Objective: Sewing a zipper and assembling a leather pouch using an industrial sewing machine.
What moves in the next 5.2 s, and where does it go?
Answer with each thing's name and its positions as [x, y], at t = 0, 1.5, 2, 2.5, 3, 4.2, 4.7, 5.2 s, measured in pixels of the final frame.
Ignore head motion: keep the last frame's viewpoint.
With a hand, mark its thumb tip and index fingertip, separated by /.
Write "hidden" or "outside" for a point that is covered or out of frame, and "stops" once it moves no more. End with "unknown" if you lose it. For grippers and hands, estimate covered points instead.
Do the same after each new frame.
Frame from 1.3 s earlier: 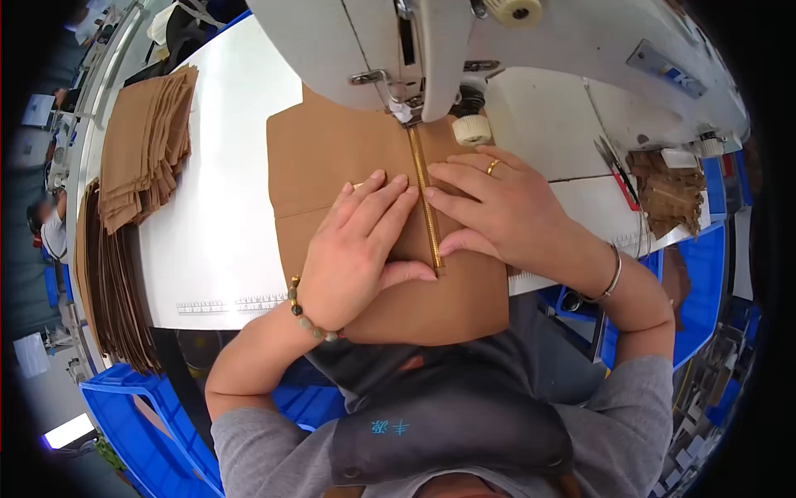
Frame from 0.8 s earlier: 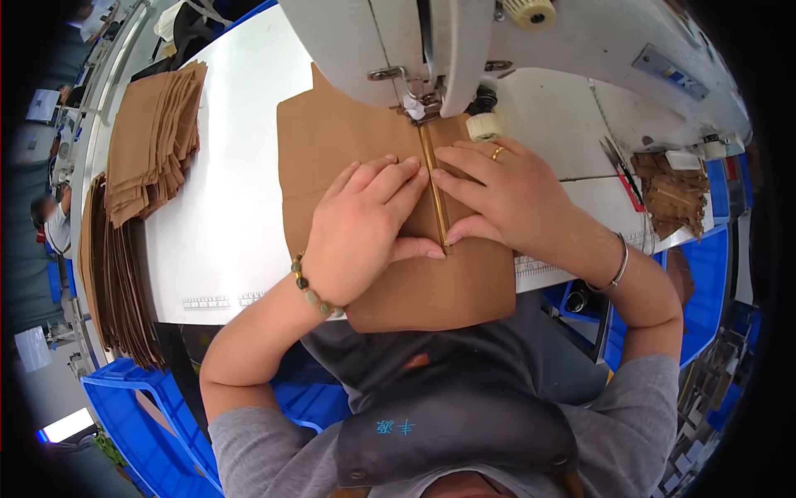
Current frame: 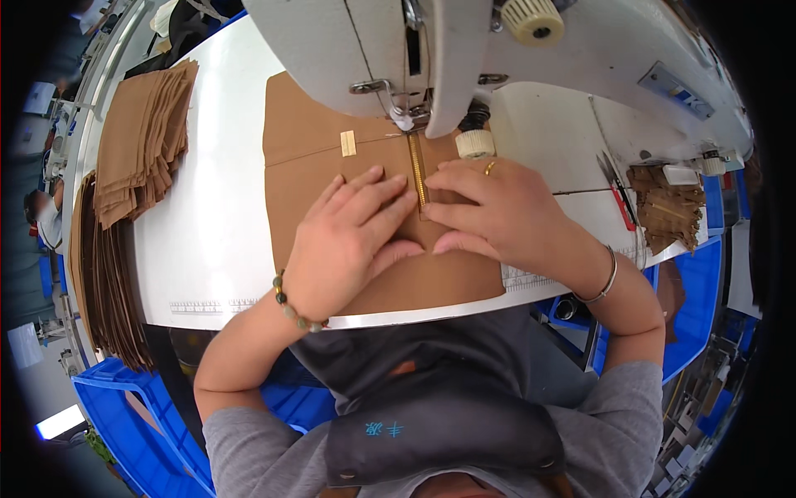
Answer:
brown leather panel with gold zipper: [392, 174] [375, 128] [375, 126] [373, 123] [371, 118] [360, 114] [368, 119] [369, 114]
left hand: [409, 252]/[405, 193] [413, 206]/[405, 148] [414, 207]/[409, 150] [419, 204]/[408, 144] [419, 199]/[409, 137] [426, 194]/[409, 140] stops
right hand: [446, 248]/[438, 211] [437, 209]/[424, 163] [478, 141]/[463, 142] [435, 191]/[427, 149] [434, 186]/[431, 149] unknown

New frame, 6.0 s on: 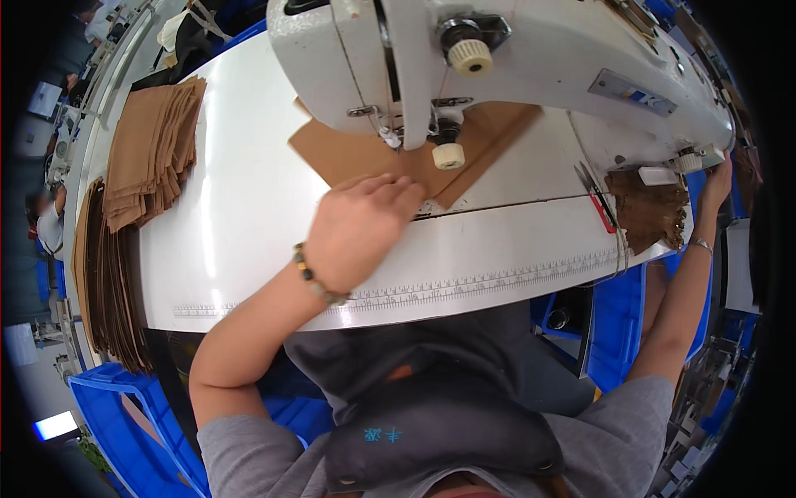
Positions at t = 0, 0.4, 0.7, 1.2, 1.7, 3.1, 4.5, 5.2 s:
brown leather panel with gold zipper: [417, 156] [469, 170] [467, 169] [470, 168] [491, 161] [445, 166] [432, 153] [437, 150]
left hand: [395, 204]/[409, 184] [351, 201]/[369, 191] [353, 197]/[367, 188] [386, 201]/[398, 184] [435, 177]/[450, 143] [364, 216]/[393, 181] [395, 191]/[402, 161] [393, 193]/[403, 162]

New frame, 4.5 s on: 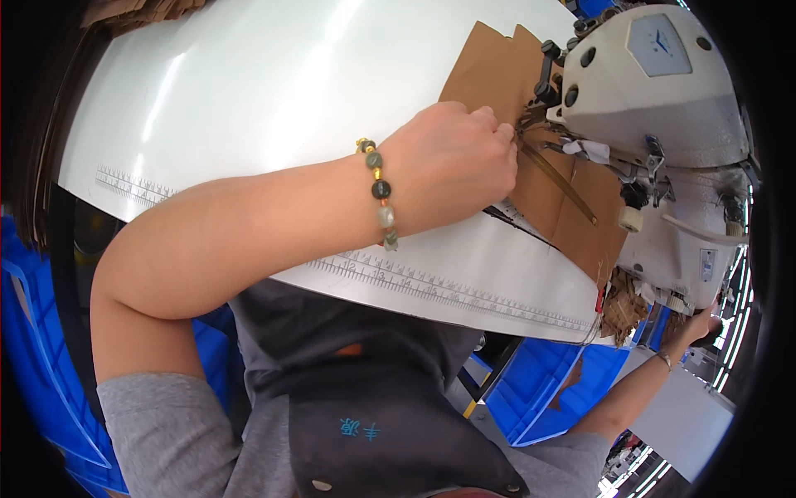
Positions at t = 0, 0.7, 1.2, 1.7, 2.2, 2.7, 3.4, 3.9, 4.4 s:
brown leather panel with gold zipper: [537, 162] [542, 163] [535, 174] [547, 174] [549, 173] [549, 171] [538, 232] [492, 251] [494, 253]
left hand: [474, 167]/[498, 144] [471, 168]/[498, 146] [479, 185]/[492, 144] [476, 178]/[488, 144] [479, 172]/[490, 140] [480, 168]/[491, 137] [467, 157]/[485, 122] [454, 202]/[489, 142] [455, 214]/[491, 144]
right hand: [708, 304]/[707, 296] [694, 305]/[695, 296] [536, 211]/[549, 199] [499, 185]/[513, 164] [498, 180]/[512, 158] [498, 179]/[512, 156] [500, 212]/[516, 193] [482, 214]/[518, 168] [483, 215]/[520, 179]

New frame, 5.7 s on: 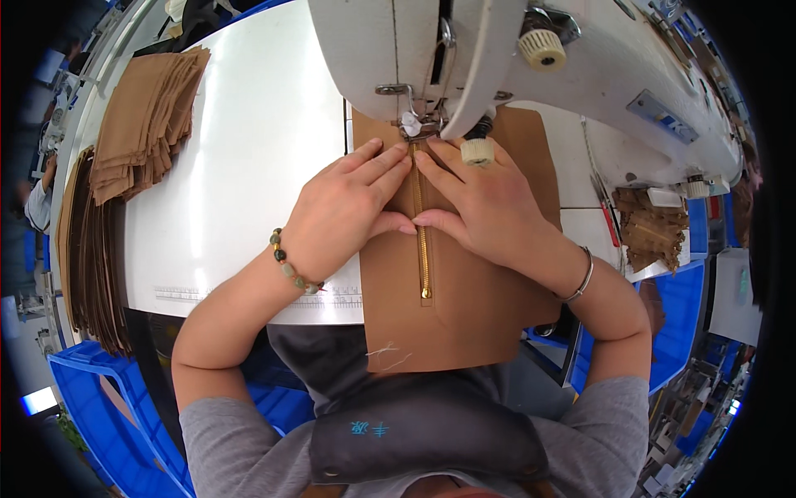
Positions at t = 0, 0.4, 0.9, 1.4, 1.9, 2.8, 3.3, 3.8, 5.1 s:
brown leather panel with gold zipper: [454, 247] [459, 235] [454, 233] [453, 228] [453, 228] [482, 220] [479, 225] [472, 232] [455, 232]
left hand: [405, 231]/[404, 158] [389, 229]/[396, 176] [374, 293]/[384, 276] [388, 319]/[405, 311] [393, 320]/[407, 312] [415, 321]/[415, 307] [414, 323]/[414, 304] [401, 330]/[412, 301] [387, 262]/[391, 214]
right hand: [421, 221]/[427, 160] [427, 344]/[414, 297] [480, 340]/[443, 316] [473, 342]/[440, 321] [481, 344]/[445, 320] [543, 281]/[522, 266] [515, 278]/[502, 248] [546, 195]/[544, 159] [425, 321]/[423, 289]

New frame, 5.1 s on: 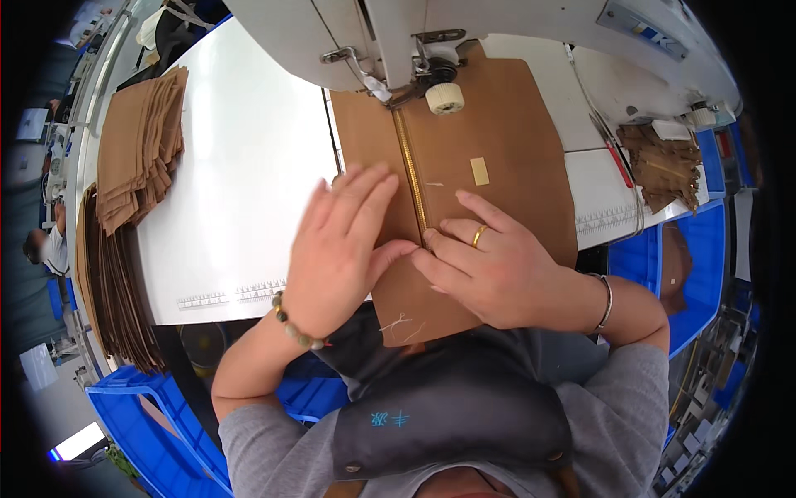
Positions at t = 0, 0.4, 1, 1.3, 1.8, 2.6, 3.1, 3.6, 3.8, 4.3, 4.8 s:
brown leather panel with gold zipper: [454, 193] [452, 192] [452, 189] [447, 178] [441, 154] [437, 153] [436, 135] [432, 119] [430, 116] stops
left hand: [390, 235]/[384, 185] [408, 262]/[393, 187] [420, 272]/[407, 189] [416, 253]/[402, 171] [404, 195]/[387, 119] [408, 224]/[399, 169] [410, 208]/[399, 150] [405, 167]/[392, 125] [406, 168]/[394, 128] [413, 182]/[394, 131] [414, 191]/[394, 137]
right hand: [439, 290]/[431, 256] [444, 271]/[429, 196] [451, 278]/[432, 194] [443, 261]/[425, 174] [426, 208]/[408, 125] [435, 209]/[422, 165] [434, 198]/[418, 149] [428, 166]/[414, 117] [429, 167]/[409, 116] [443, 151]/[419, 116] [429, 186]/[414, 136]

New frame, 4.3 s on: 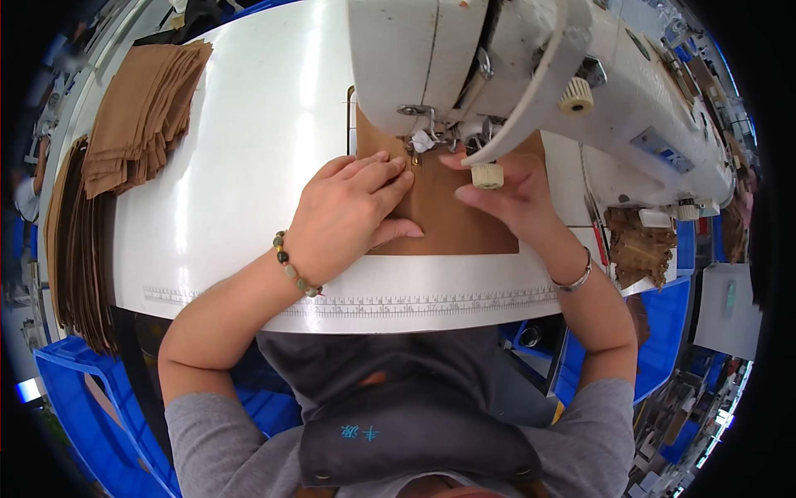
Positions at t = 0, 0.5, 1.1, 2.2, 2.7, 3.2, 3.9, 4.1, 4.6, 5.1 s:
brown leather panel with gold zipper: [445, 168] [440, 167] [437, 162] [446, 160] [447, 165] [443, 165] [439, 163] [476, 152] [464, 204] [465, 216]
left hand: [413, 227]/[408, 174] [412, 235]/[406, 179] [415, 215]/[408, 161] [418, 214]/[411, 159] [415, 213]/[410, 159] [418, 210]/[411, 158] [430, 279]/[445, 260] [448, 323]/[463, 295] [435, 319]/[423, 278] [400, 286]/[398, 222]
right hand: [451, 206]/[436, 166] [426, 233]/[425, 184] [427, 211]/[432, 172] [734, 179]/[729, 171] [731, 190]/[734, 179] [727, 197]/[732, 182] [540, 176]/[523, 154] [540, 211]/[542, 199] [430, 283]/[444, 267] [431, 224]/[435, 181]

